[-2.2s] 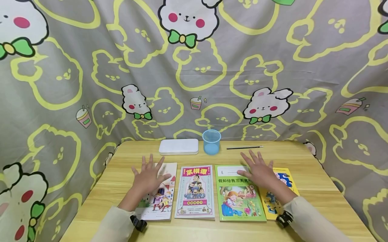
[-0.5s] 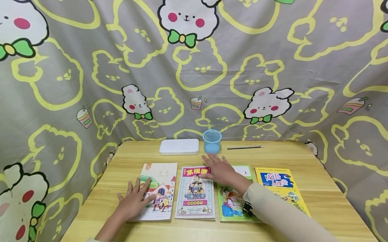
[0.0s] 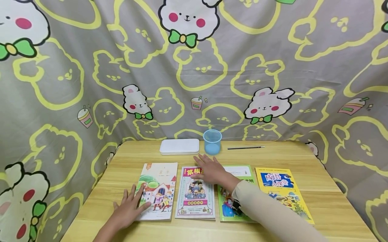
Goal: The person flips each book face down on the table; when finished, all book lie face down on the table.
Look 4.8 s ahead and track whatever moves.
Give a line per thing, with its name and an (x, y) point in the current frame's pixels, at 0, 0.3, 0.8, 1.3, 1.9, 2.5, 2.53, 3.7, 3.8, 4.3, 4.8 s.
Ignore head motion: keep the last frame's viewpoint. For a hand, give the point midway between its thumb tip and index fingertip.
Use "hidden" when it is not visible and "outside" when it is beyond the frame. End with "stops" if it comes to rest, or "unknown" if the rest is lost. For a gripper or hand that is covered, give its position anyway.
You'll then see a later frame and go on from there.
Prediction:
left hand: (146, 194) (142, 199) (138, 206) (137, 208) (137, 209) (137, 208) (137, 208) (136, 204) (136, 203) (132, 196) (133, 193)
right hand: (193, 168) (189, 167) (182, 168) (175, 170) stops

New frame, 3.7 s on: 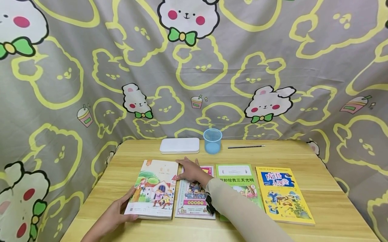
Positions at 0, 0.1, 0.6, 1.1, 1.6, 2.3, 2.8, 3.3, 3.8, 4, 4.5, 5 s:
left hand: (136, 203) (136, 203) (132, 195) (133, 192) (139, 192) (137, 191) (138, 191) (140, 190) (143, 190) stops

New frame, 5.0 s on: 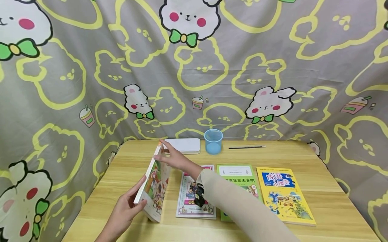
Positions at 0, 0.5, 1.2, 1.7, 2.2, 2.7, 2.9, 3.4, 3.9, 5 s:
left hand: (147, 190) (144, 191) (152, 190) (163, 193) (167, 197) (167, 202) (168, 202) stops
right hand: (156, 148) (154, 149) (160, 150) (169, 153) (172, 158) (172, 163) (172, 165) (173, 166) (174, 169) (175, 169)

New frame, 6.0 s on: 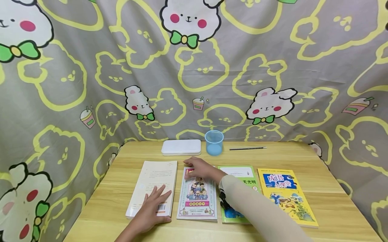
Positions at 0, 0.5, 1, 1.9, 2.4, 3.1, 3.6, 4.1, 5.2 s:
right hand: (184, 170) (192, 170) (199, 170) (209, 174) (210, 173) stops

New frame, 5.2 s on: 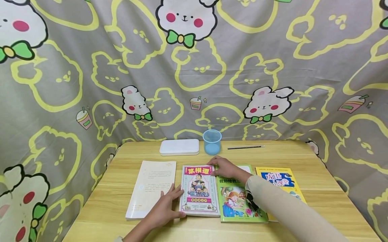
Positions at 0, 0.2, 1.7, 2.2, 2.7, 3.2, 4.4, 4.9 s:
pink-titled cartoon book: (199, 190) (199, 190) (199, 187) (200, 186) (200, 185) (200, 185) (199, 183) (195, 182)
left hand: (185, 205) (185, 203) (185, 193) (187, 191) stops
right hand: (209, 171) (209, 171) (209, 171) (209, 170) (208, 169) (204, 167) (190, 156) (187, 153)

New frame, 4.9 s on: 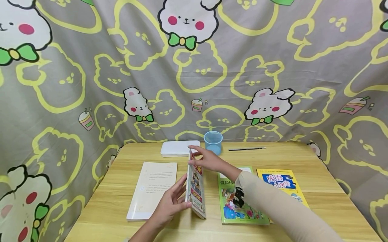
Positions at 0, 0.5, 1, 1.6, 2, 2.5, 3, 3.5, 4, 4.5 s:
pink-titled cartoon book: (196, 184) (190, 183) (183, 183) (185, 183) (189, 183) (191, 184) (192, 186) (194, 188) (196, 190) (197, 191)
left hand: (189, 189) (188, 188) (186, 188) (192, 188) (196, 189) (199, 193) (202, 199) (206, 202) (203, 209) (202, 209)
right hand: (188, 154) (185, 154) (184, 154) (189, 156) (193, 158) (197, 160) (199, 163) (202, 167) (207, 170) (211, 173)

